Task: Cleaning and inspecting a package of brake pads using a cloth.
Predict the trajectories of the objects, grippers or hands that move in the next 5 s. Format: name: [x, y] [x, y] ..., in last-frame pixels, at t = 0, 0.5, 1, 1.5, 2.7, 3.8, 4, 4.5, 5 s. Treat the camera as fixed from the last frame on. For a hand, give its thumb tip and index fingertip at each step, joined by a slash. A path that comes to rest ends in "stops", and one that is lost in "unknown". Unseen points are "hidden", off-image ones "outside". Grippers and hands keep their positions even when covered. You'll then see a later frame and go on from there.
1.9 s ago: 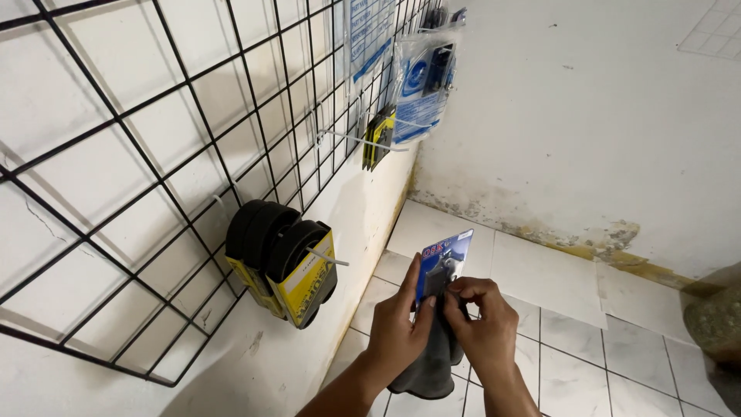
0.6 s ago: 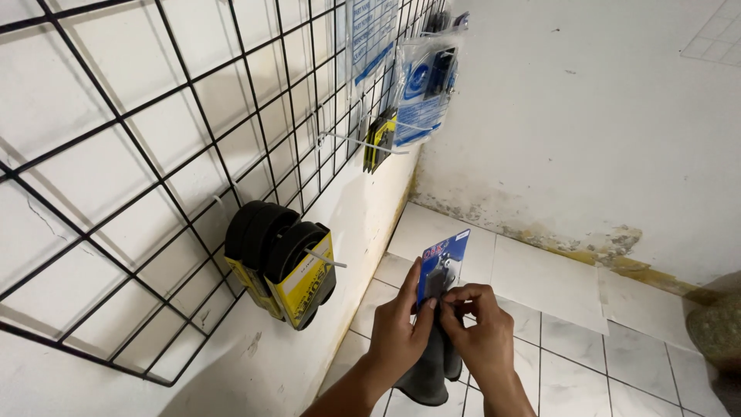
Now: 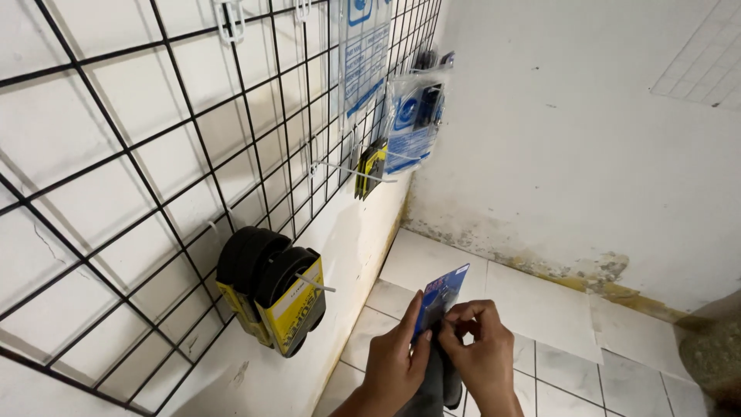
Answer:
blue brake pad package: [440, 301] [440, 297] [436, 298] [439, 300] [420, 293] [425, 293] [432, 301] [426, 299] [441, 313]
gray and yellow cloth: [438, 376] [431, 382] [434, 387] [434, 384] [424, 361] [431, 381] [439, 381] [431, 376] [454, 368]
left hand: [425, 339]/[418, 293] [425, 334]/[420, 290] [424, 334]/[412, 288] [426, 337]/[421, 294] [410, 322]/[381, 281] [417, 321]/[391, 276] [417, 324]/[400, 277] [408, 319]/[392, 276] [420, 333]/[414, 284]
right hand: [446, 327]/[462, 321] [438, 334]/[453, 326] [441, 333]/[454, 326] [444, 325]/[457, 320] [435, 332]/[454, 296] [458, 326]/[454, 308] [465, 320]/[461, 311] [455, 323]/[451, 308] [477, 303]/[477, 294]

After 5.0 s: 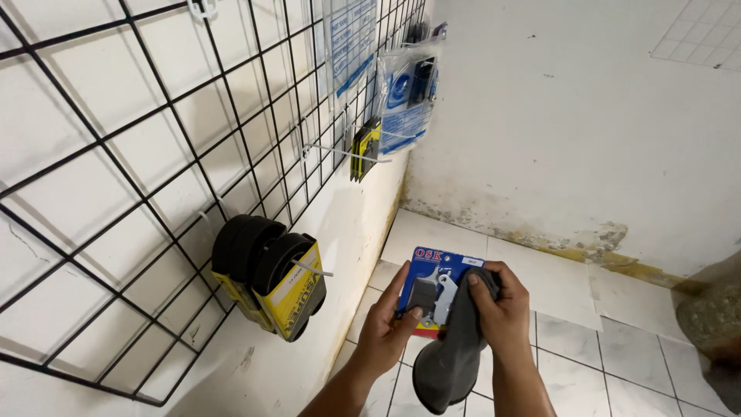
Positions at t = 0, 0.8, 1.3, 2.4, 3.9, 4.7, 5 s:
blue brake pad package: [438, 292] [420, 291] [418, 289] [429, 308] [416, 296] stops
gray and yellow cloth: [453, 345] [450, 330] [439, 348] [445, 354] [424, 362] [425, 357] [426, 356]
left hand: [417, 313]/[410, 265] [394, 298]/[406, 285] [393, 297]/[409, 286] [408, 308]/[419, 306] [383, 298]/[398, 290] stops
right hand: [473, 281]/[474, 272] [449, 295]/[464, 272] [457, 287]/[473, 272] [461, 301]/[457, 288] [452, 313]/[453, 298] stops

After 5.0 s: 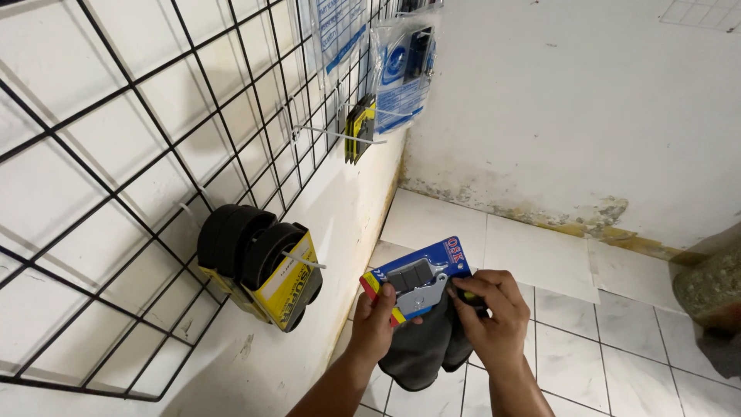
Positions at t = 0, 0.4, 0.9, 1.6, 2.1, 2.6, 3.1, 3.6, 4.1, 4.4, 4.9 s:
blue brake pad package: [417, 281] [419, 282] [417, 282] [425, 293] [421, 303] [426, 294] [430, 292] [428, 293] [428, 281] stops
gray and yellow cloth: [426, 342] [427, 341] [427, 341] [437, 344] [446, 345] [436, 342] [440, 341] [445, 347] [443, 328] [436, 332] [438, 321]
left hand: [385, 287]/[403, 276] [385, 286]/[405, 276] [385, 287]/[400, 272] [396, 297]/[413, 285] [409, 306]/[421, 304] [406, 299]/[417, 299] [409, 295]/[421, 294] [407, 303]/[417, 296] [411, 300]/[422, 292] [412, 299]/[424, 299] [409, 300]/[423, 288]
right hand: [453, 294]/[459, 284] [454, 294]/[461, 284] [453, 298]/[459, 289] [467, 281]/[476, 271] [453, 284]/[459, 272] [461, 280]/[466, 268] [460, 291]/[461, 280] [478, 267]/[486, 261] [459, 278]/[464, 269] [447, 284]/[447, 265] [459, 271]/[460, 259]

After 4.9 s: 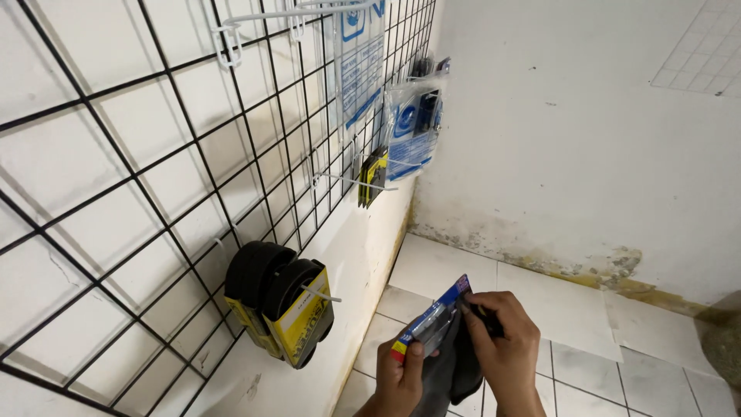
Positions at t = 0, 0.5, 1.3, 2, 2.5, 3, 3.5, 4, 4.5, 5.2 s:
blue brake pad package: [434, 321] [441, 310] [434, 300] [435, 301] [432, 301] [435, 302] [434, 308] [432, 303] [432, 303] [417, 311]
left hand: [420, 343]/[434, 332] [430, 328]/[443, 322] [423, 324]/[433, 303] [425, 324]/[432, 298] [423, 324]/[429, 298] [422, 329]/[431, 302] [422, 330]/[430, 304] [418, 329]/[427, 303] [418, 327]/[427, 301] [400, 335]/[413, 329]
right hand: [469, 314]/[470, 302] [473, 316]/[464, 296] [452, 319]/[452, 301] [456, 319]/[452, 301] [445, 328]/[451, 310] [445, 336]/[449, 318] [452, 328]/[457, 310] [438, 341]/[443, 323] [450, 323]/[455, 307] [458, 329]/[454, 305]

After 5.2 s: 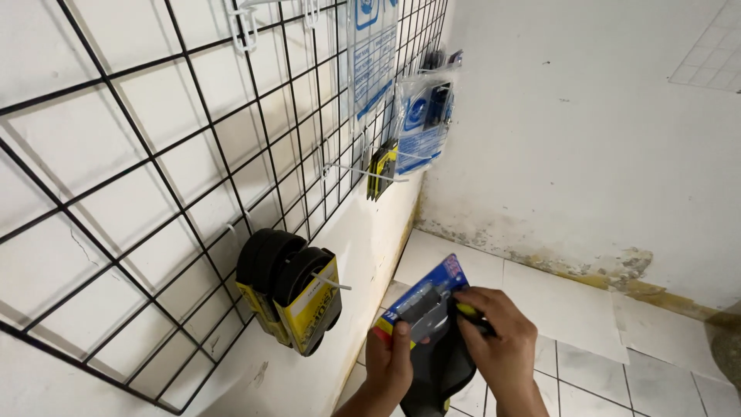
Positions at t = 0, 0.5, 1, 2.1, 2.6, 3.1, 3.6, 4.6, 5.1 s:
blue brake pad package: [423, 305] [418, 295] [423, 299] [436, 308] [438, 307] [441, 302] [438, 298] [436, 292] [438, 288]
gray and yellow cloth: [440, 363] [443, 363] [514, 305] [475, 324] [474, 324] [472, 326] [465, 325] [477, 316] [480, 317]
left hand: [405, 327]/[418, 323] [391, 305]/[401, 295] [396, 306]/[409, 294] [410, 330]/[422, 341] [415, 332]/[430, 337] [409, 326]/[425, 332] [402, 316]/[433, 315] [390, 288]/[427, 264] [393, 288]/[428, 263]
right hand: [463, 323]/[460, 298] [474, 329]/[467, 306] [594, 296]/[583, 278] [430, 344]/[425, 316] [431, 344]/[432, 311] [424, 348]/[425, 317] [418, 348]/[416, 315] [431, 343]/[436, 309] [427, 342]/[427, 317]

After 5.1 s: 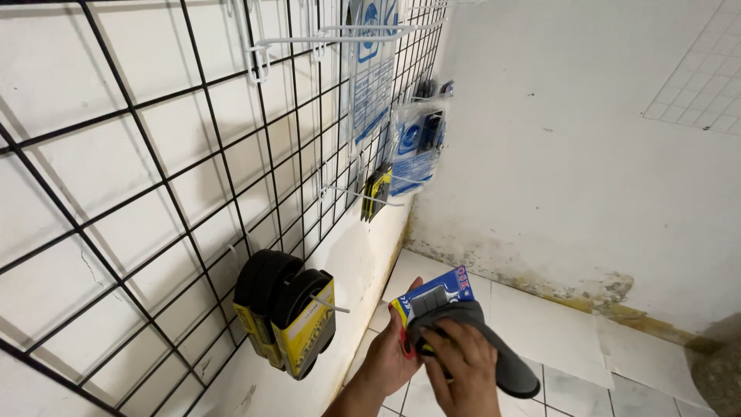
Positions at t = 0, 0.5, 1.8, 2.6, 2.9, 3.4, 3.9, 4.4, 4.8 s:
blue brake pad package: [435, 306] [437, 307] [441, 329] [431, 311] [433, 314] [450, 322] [444, 324] [429, 319] [431, 317]
gray and yellow cloth: [477, 336] [479, 339] [480, 345] [460, 342] [468, 347] [475, 367] [474, 347] [464, 343] [464, 348]
left hand: [391, 306]/[426, 281] [399, 308]/[427, 283] [398, 330]/[435, 303] [381, 322]/[417, 295] [384, 323]/[419, 295] [395, 320]/[435, 299] [395, 324]/[435, 303] [379, 319]/[416, 293] [382, 317]/[420, 292]
right hand: [424, 361]/[424, 336] [428, 359]/[430, 330] [427, 361]/[433, 324] [419, 383]/[414, 348] [427, 380]/[428, 344] [425, 388]/[421, 360] [426, 367]/[433, 333] [436, 369]/[435, 337] [422, 376]/[425, 341]

